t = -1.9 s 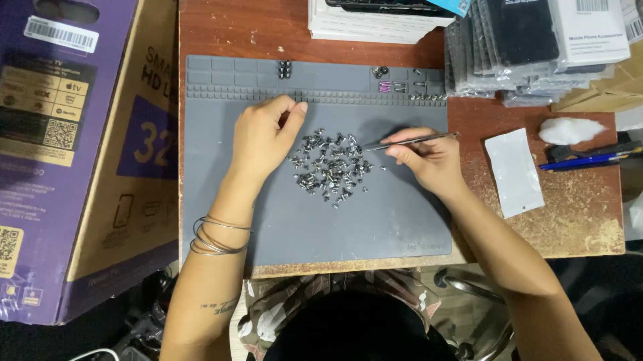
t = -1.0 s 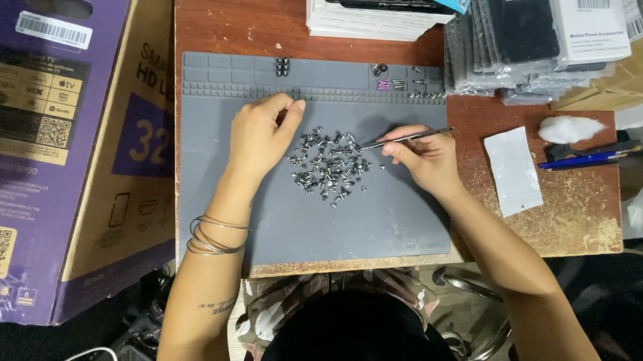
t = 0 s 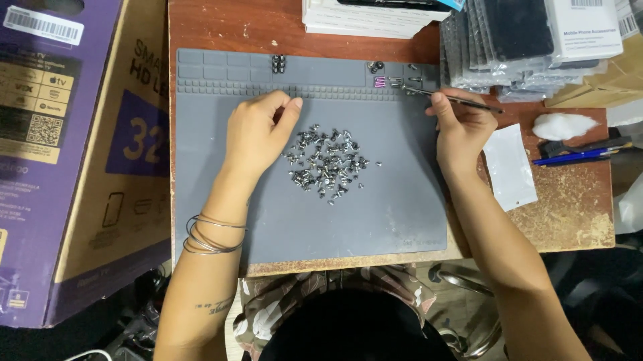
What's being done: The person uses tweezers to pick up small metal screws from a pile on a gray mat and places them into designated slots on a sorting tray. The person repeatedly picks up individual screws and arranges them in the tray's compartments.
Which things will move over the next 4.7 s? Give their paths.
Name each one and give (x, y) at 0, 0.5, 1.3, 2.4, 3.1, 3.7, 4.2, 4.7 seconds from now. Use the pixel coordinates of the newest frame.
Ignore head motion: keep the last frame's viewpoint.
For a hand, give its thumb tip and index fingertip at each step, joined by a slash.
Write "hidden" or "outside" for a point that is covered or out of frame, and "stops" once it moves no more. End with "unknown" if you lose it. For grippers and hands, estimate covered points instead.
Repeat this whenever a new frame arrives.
metal tweezers: (452, 98) (452, 100) (454, 101) (381, 145) (401, 134) (448, 98) stops
small silver screw: hidden hidden hidden hidden (345, 134) (398, 91) stops
right hand: (433, 92)/(442, 91) (432, 92)/(440, 92) (438, 95)/(446, 92) (357, 148)/(360, 143) (374, 137)/(381, 131) (428, 90)/(435, 92) stops

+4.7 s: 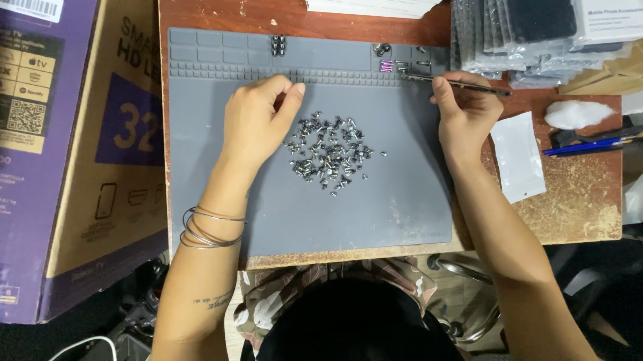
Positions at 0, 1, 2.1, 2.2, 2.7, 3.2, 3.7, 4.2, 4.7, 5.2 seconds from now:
metal tweezers: (457, 84) (422, 119) (427, 123) (424, 126) (423, 126) (421, 131) (420, 131) (422, 130) (428, 113) (344, 29)
short wide-headed screw: hidden hidden hidden hidden (367, 137) (367, 140) (365, 139) (365, 137) (368, 118) (287, 48)
left hand: (298, 87)/(290, 108) (298, 88)/(290, 109) (298, 87)/(290, 107) (298, 87)/(290, 107) (298, 87)/(281, 111) (298, 88)/(282, 110) (298, 87)/(283, 111) (298, 87)/(283, 111) (286, 79)/(281, 100) (301, 94)/(290, 105)
right hand: (434, 77)/(444, 77) (389, 120)/(400, 115) (393, 120)/(400, 118) (391, 124)/(398, 123) (398, 133)/(400, 127) (393, 139)/(397, 135) (392, 139)/(396, 135) (394, 138)/(396, 131) (404, 115)/(410, 111) (316, 35)/(324, 24)

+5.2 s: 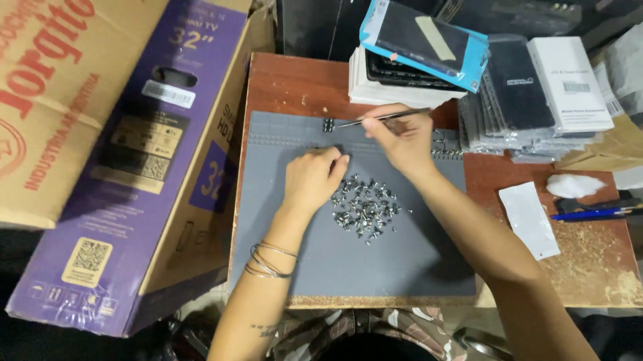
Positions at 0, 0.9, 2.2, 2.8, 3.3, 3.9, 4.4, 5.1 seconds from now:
metal tweezers: (384, 117) (316, 99) (425, 171) (460, 192) (456, 195) stops
short wide-headed screw: (337, 127) (288, 116) stops
right hand: (363, 120)/(369, 114) (302, 103)/(301, 97) (405, 176)/(408, 169) (436, 196)/(442, 195) (433, 197)/(438, 197) (432, 197)/(435, 198) (431, 197)/(434, 197) (430, 191)/(435, 190)

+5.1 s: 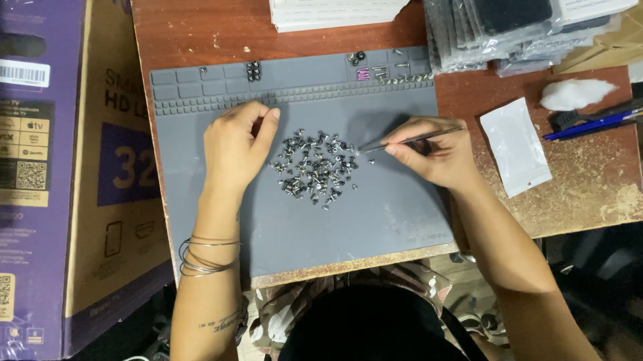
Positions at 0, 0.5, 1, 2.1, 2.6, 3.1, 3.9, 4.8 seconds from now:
metal tweezers: (410, 139) (431, 85) (429, 85) (429, 96) (388, 150) (401, 137) (402, 137) (422, 88)
small silver screw: (356, 151) (377, 80) stops
small silver screw: hidden hidden hidden hidden hidden (350, 149) (353, 147) (369, 85)
right hand: (381, 144)/(386, 142) (407, 80)/(413, 80) (405, 79)/(412, 79) (405, 90)/(415, 85) (357, 151)/(361, 149) (375, 140)/(379, 137) (377, 138)/(380, 136) (399, 83)/(406, 80)

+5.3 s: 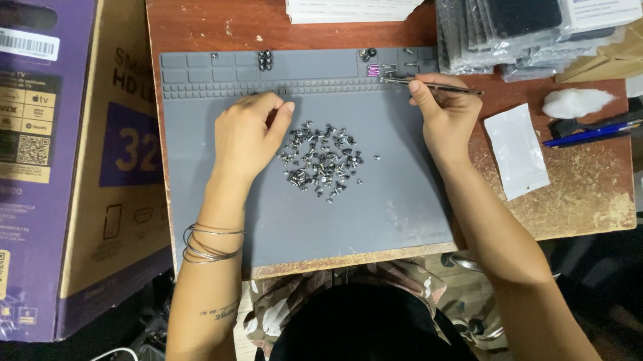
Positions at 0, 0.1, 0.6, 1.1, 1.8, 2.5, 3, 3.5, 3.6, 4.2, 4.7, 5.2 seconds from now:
metal tweezers: (433, 86) (433, 85) (434, 86) (418, 132) (404, 145) (400, 144) (417, 128) (431, 88) (429, 88) (426, 87) (433, 98) (390, 159)
small silver screw: hidden hidden hidden hidden (356, 164) (354, 165) (360, 142) (379, 78) (378, 79) (376, 80) stops
right hand: (411, 80)/(418, 77) (410, 81)/(417, 77) (412, 81)/(421, 76) (384, 139)/(393, 134) (377, 153)/(382, 152) (373, 155)/(379, 151) (384, 132)/(389, 125) (410, 83)/(416, 79) (409, 83)/(415, 79) (404, 84)/(411, 79) (408, 94)/(416, 86) (358, 166)/(362, 161)

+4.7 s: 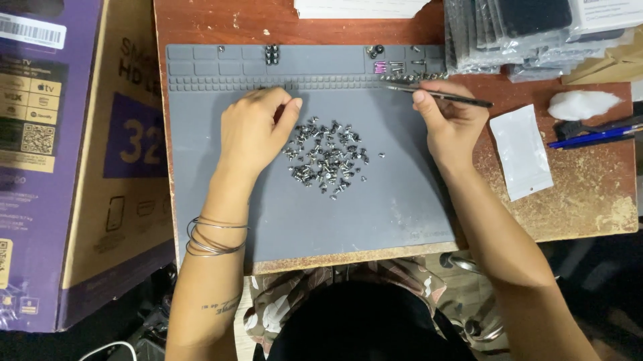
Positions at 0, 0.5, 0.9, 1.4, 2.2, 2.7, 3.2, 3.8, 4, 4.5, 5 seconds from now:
metal tweezers: (440, 95) (397, 156) (394, 160) (388, 163) (388, 167) (407, 150) (433, 93) (427, 92) (427, 92) (425, 90) (406, 123)
small silver screw: hidden hidden hidden hidden (343, 176) (352, 157) (379, 81) stops
right hand: (415, 91)/(424, 84) (364, 162)/(368, 157) (365, 166)/(369, 163) (360, 167)/(364, 165) (359, 173)/(363, 172) (372, 151)/(378, 148) (413, 87)/(421, 83) (405, 86)/(413, 82) (405, 86)/(412, 80) (405, 87)/(408, 86) (373, 122)/(381, 116)

